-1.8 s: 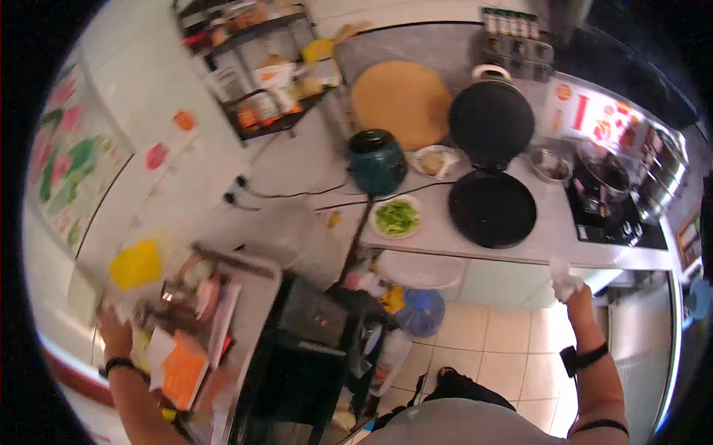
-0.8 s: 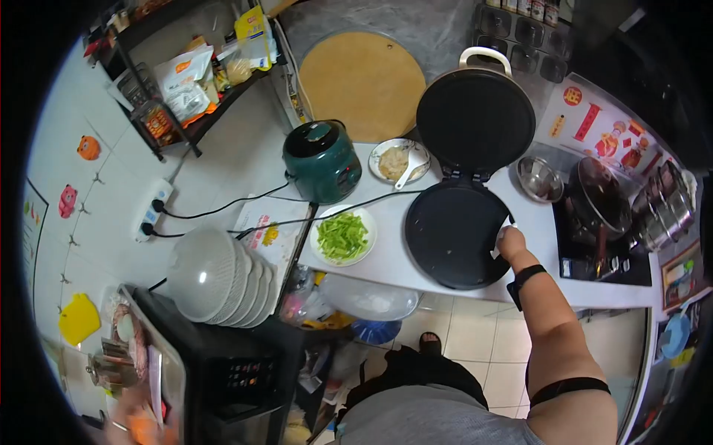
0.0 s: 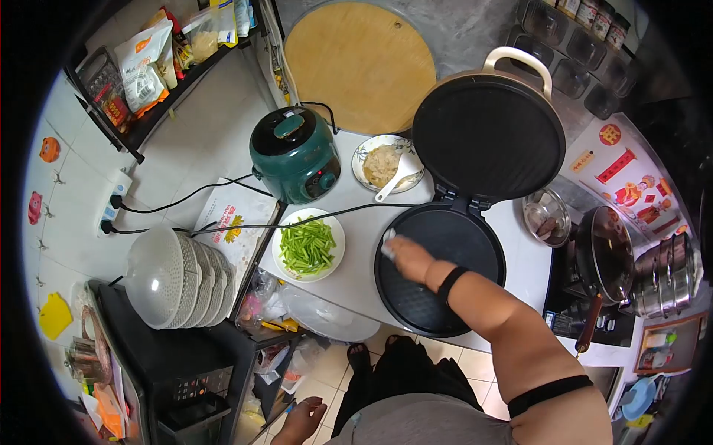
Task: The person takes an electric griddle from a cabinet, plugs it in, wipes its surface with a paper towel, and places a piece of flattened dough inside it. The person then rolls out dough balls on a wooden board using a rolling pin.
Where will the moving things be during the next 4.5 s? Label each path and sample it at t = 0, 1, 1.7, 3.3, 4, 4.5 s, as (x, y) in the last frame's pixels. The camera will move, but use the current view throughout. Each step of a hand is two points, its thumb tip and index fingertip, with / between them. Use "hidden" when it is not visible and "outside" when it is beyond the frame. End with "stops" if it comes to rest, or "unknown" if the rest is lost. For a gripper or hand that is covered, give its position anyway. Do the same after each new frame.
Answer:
white paper towel: (389, 244) (454, 206) (443, 218) (411, 229) (435, 240) (486, 273)
left hand: (324, 407)/(319, 402) (305, 390)/(300, 383) (310, 390)/(305, 382) (292, 427)/(292, 420) (292, 410)/(295, 411) (291, 404)/(295, 409)
right hand: (402, 259)/(391, 246) (451, 216)/(450, 215) (448, 233)/(446, 228) (415, 240)/(414, 233) (448, 252)/(442, 248) (489, 284)/(489, 279)

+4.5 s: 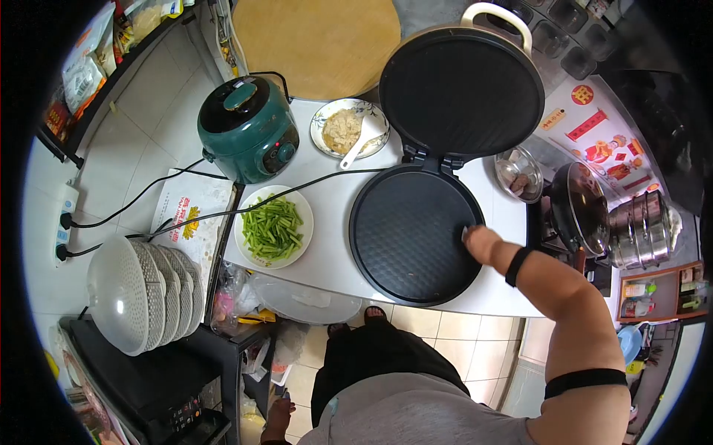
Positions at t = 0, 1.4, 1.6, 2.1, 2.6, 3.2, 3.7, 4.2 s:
white paper towel: (466, 234) (445, 257) (405, 280) (387, 281) (381, 278) (327, 286) (321, 312) (443, 226)
right hand: (471, 245)/(470, 239) (452, 272)/(450, 258) (419, 293)/(412, 282) (408, 293)/(392, 281) (390, 289)/(381, 283) (341, 295)/(329, 287) (326, 313)/(323, 310) (444, 233)/(442, 222)

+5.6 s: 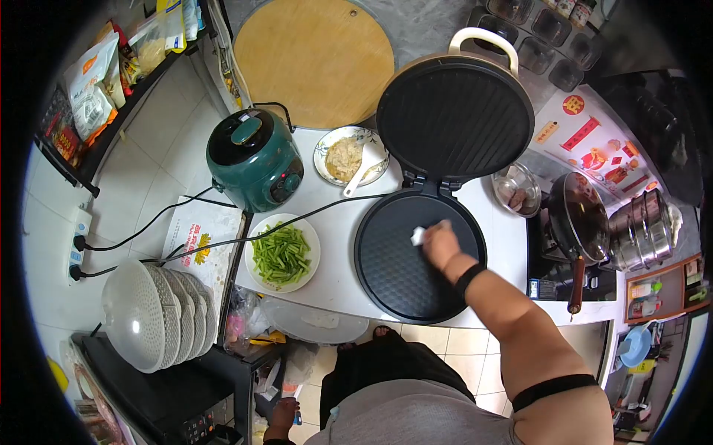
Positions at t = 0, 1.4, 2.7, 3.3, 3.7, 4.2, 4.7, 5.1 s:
white paper towel: (418, 236) (465, 230) (378, 293) (355, 318) (428, 225) (474, 240) (368, 279) (445, 218)
left hand: (292, 402)/(295, 403) (298, 398)/(295, 397) (297, 410)/(297, 409) (297, 409)/(299, 411) (294, 408)/(299, 410) (300, 409)/(301, 409) stops
right hand: (428, 240)/(428, 241) (460, 239)/(461, 233) (376, 297)/(378, 290) (359, 326)/(356, 322) (431, 229)/(432, 228) (471, 256)/(472, 254) (379, 284)/(376, 273) (444, 218)/(448, 215)

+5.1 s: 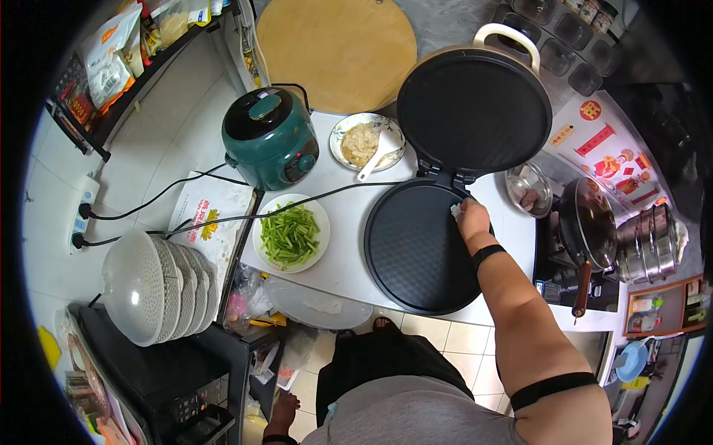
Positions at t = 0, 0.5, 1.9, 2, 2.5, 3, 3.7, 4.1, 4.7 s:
white paper towel: (457, 210) (379, 270) (408, 259) (404, 285) (402, 289) (404, 296) (429, 197) (432, 197) (413, 280)
right hand: (457, 210)/(460, 207) (387, 276)/(386, 270) (420, 258)/(417, 257) (417, 272)/(415, 270) (416, 285)/(411, 279) (420, 293)/(417, 289) (428, 198)/(433, 197) (433, 201)/(435, 201) (423, 273)/(421, 269)

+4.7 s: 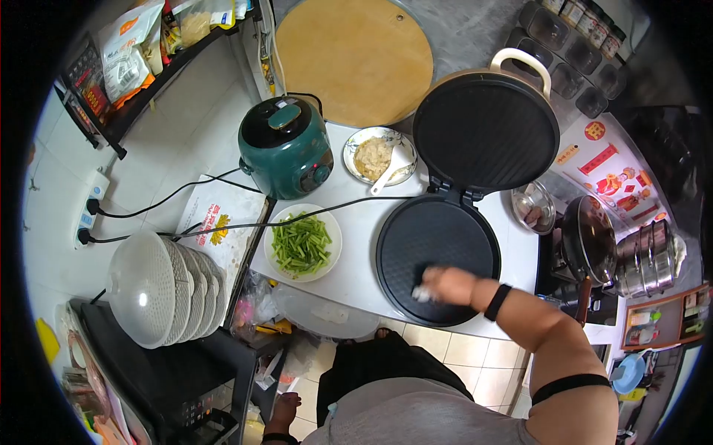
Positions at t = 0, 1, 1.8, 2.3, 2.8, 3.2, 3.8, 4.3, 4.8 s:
white paper towel: (422, 293) (444, 284) (457, 222) (393, 284) (344, 256) (332, 292) (345, 321) hidden hidden
left hand: (293, 396)/(297, 397) (294, 406)/(295, 407) (292, 409)/(293, 410) (298, 403)/(301, 404) (295, 406)/(298, 407) (294, 419)/(296, 418) (291, 408)/(294, 408) (304, 396)/(303, 394) (387, 333)/(383, 320)
right hand: (432, 286)/(430, 282) (450, 284)/(446, 278) (456, 224)/(460, 221) (395, 286)/(394, 282) (351, 271)/(351, 265) (342, 304)/(336, 295) (347, 335)/(339, 328) (426, 370)/(431, 375) (485, 400)/(482, 404)

